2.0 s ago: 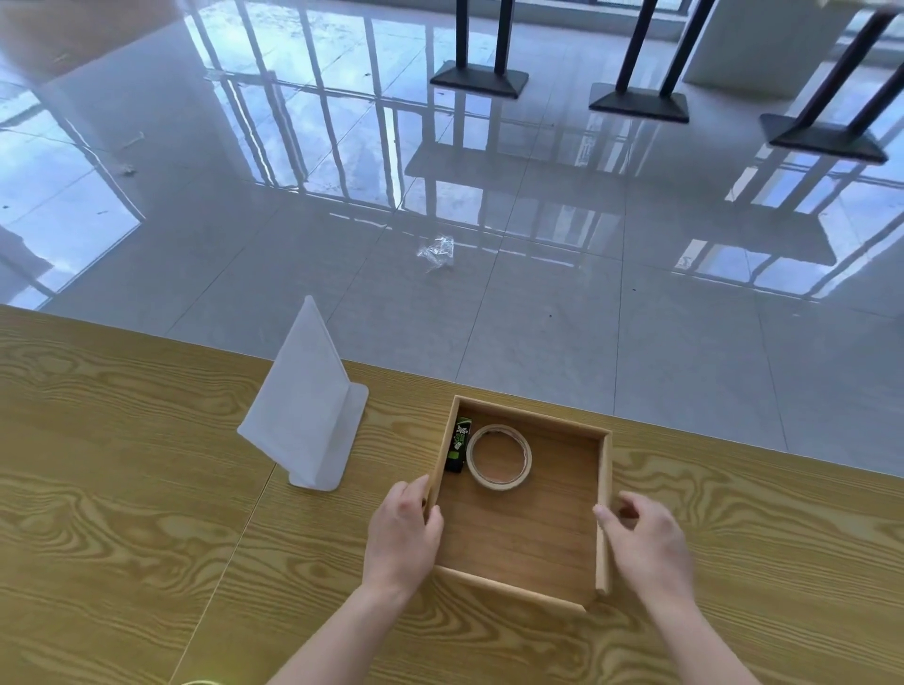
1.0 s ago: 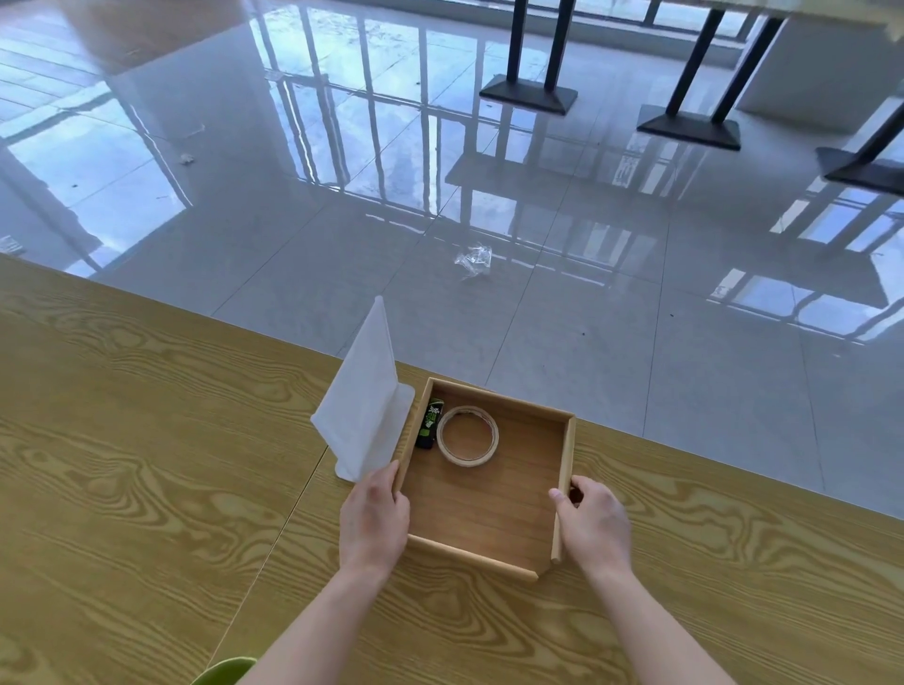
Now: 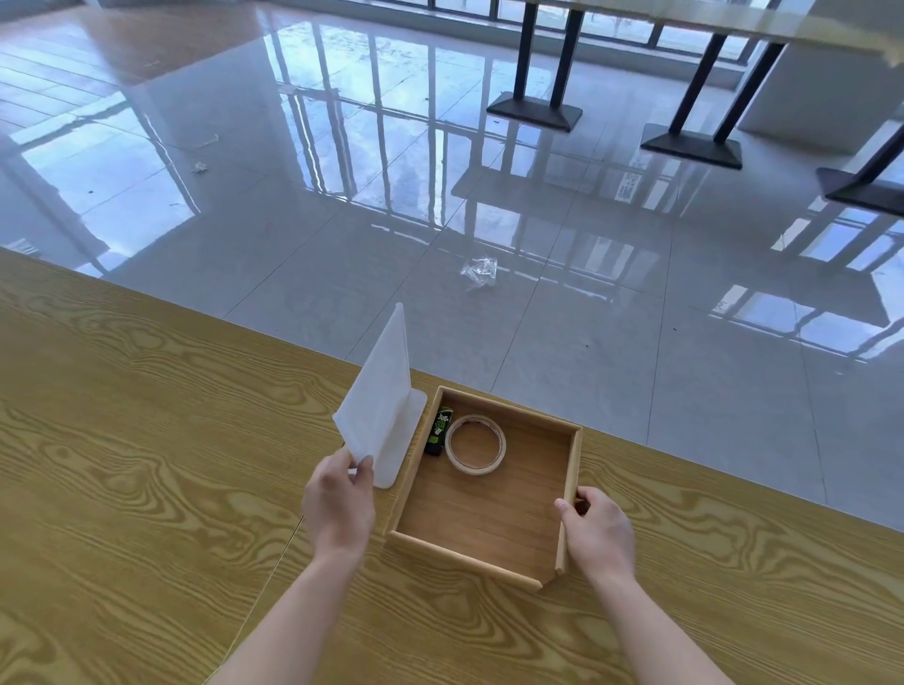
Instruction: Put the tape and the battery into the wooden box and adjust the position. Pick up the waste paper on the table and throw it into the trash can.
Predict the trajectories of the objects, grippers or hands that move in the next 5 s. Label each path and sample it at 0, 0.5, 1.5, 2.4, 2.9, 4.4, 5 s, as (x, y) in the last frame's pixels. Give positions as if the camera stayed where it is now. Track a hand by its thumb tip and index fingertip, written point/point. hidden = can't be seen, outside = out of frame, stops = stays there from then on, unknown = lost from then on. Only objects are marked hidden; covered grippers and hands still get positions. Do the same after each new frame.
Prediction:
wooden box: (489, 484) (490, 485) (491, 482) (483, 464) stops
left hand: (361, 458)/(363, 467) (364, 459)/(364, 473) (373, 503)/(354, 475) outside/(572, 643) outside outside outside
right hand: (562, 497)/(576, 490) (562, 497)/(577, 490) (562, 493)/(581, 487) outside outside outside outside

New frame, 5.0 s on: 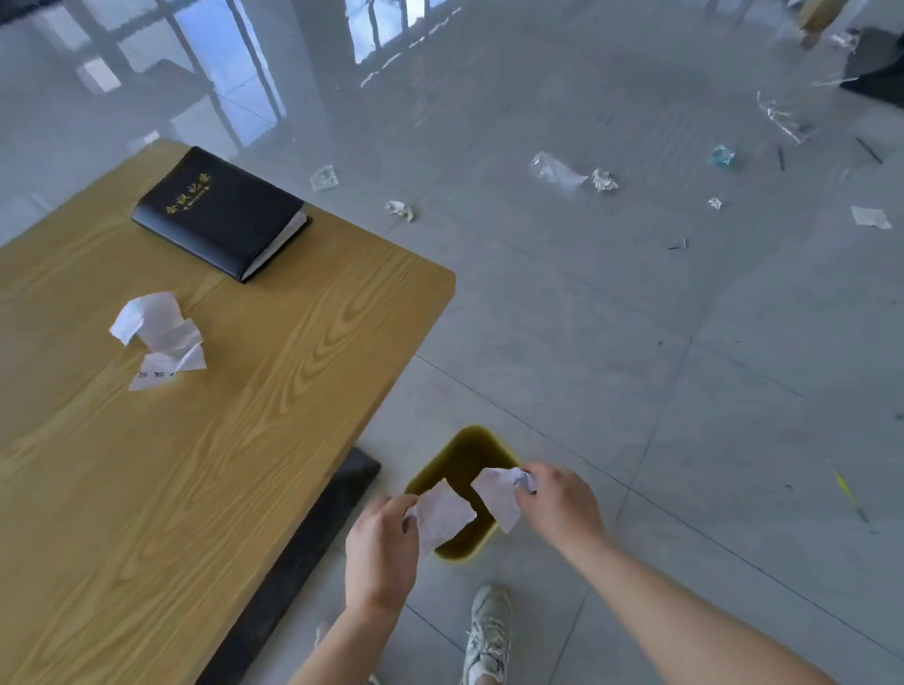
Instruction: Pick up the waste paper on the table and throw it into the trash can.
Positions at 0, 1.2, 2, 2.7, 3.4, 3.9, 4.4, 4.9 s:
crumpled white paper scrap: (501, 493) (479, 500) (466, 474) stops
left hand: (415, 514)/(422, 502) (441, 496)/(445, 488) (446, 504)/(447, 501) (456, 506)/(450, 477) (313, 495)/(298, 453) (33, 518)/(19, 470) outside (106, 313)/(93, 304)
right hand: (519, 479)/(521, 467) (491, 485)/(495, 467) (491, 491)/(493, 482) (487, 510)/(489, 477) (409, 454)/(409, 412) (158, 446)/(170, 389) (111, 401)/(129, 368) (155, 339)/(176, 321)

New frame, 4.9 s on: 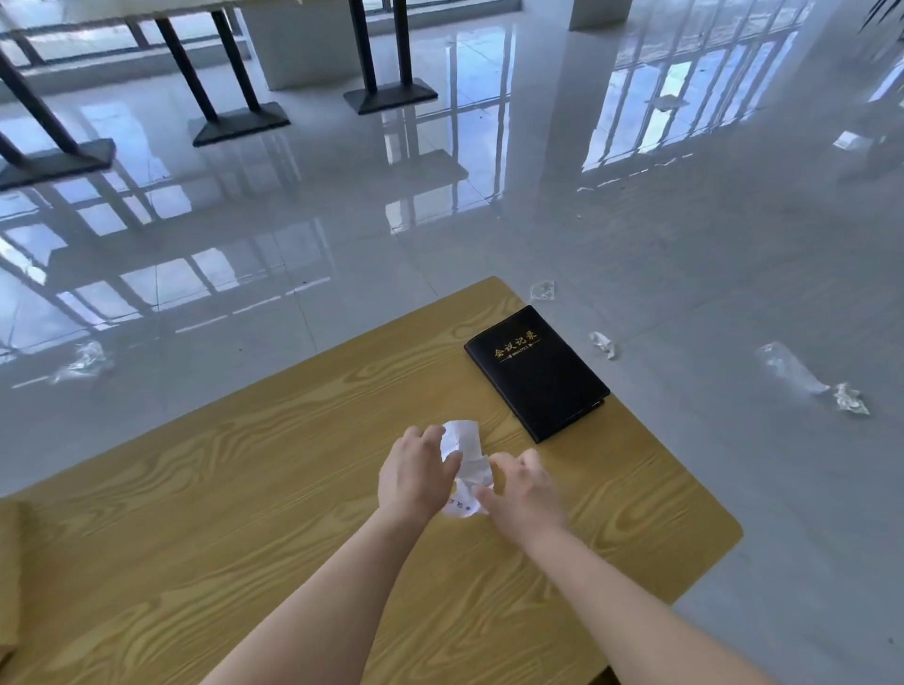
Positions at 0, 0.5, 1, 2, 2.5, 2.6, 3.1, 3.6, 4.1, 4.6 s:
curled white paper scrap: (460, 439) (457, 438) (411, 447) (481, 591) (609, 669) outside outside outside outside outside
printed white paper scrap: (468, 491) (474, 498) (457, 488) (533, 621) outside outside outside outside outside outside
left hand: (454, 446)/(440, 426) (443, 436)/(443, 444) (395, 448)/(399, 457) (449, 620)/(441, 633) outside outside outside outside outside outside
right hand: (477, 481)/(489, 465) (498, 482)/(487, 473) (466, 495)/(461, 489) (543, 641)/(543, 642) outside outside outside outside outside outside

